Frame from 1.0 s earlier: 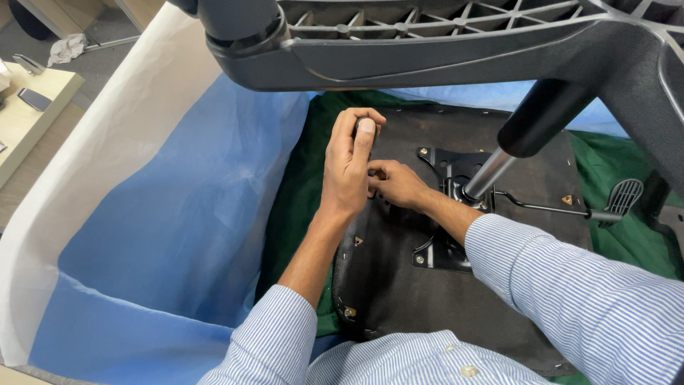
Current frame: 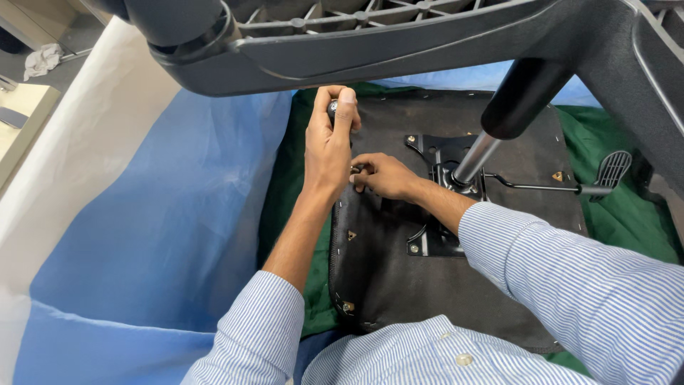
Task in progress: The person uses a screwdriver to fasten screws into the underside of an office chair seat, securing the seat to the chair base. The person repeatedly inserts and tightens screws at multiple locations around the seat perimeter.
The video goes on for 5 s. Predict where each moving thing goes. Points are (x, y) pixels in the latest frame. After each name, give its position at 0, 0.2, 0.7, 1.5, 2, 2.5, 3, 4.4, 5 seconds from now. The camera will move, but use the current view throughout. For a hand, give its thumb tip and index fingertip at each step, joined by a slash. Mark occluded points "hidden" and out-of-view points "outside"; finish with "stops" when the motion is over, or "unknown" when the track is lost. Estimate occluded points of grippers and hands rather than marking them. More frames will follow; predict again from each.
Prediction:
black-handled screwdriver: (340, 123) (353, 129) (359, 117) (360, 125) (357, 114) (357, 118) (349, 116) (352, 123) (360, 123)
left hand: (348, 92)/(355, 106) (344, 100)/(364, 101) (383, 100)/(371, 98) (351, 92)/(370, 99) (374, 99)/(373, 92) (379, 102)/(363, 96) (357, 92)/(363, 102) (364, 100)/(375, 105) (355, 92)/(368, 87)

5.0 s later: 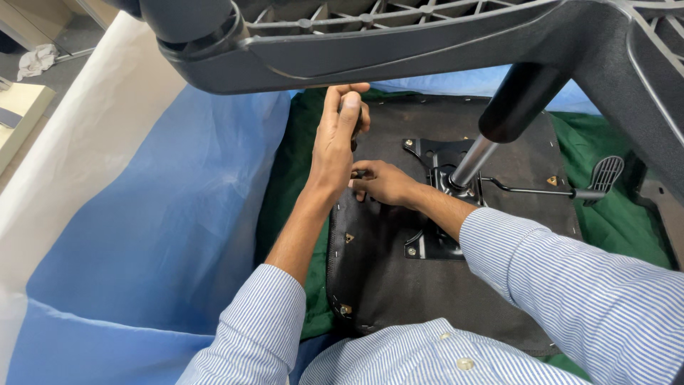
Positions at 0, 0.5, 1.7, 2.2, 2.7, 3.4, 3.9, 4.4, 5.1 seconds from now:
black-handled screwdriver: (357, 128) (349, 120) (356, 126) (338, 122) (354, 136) (353, 124) (349, 137) (350, 122) (355, 132)
left hand: (351, 97)/(365, 92) (367, 104)/(368, 105) (343, 92)/(368, 99) (356, 99)/(346, 101) (340, 108)/(361, 105) (377, 110)/(362, 107) (338, 97)/(356, 91) (374, 108)/(360, 107) (347, 104)/(367, 109)

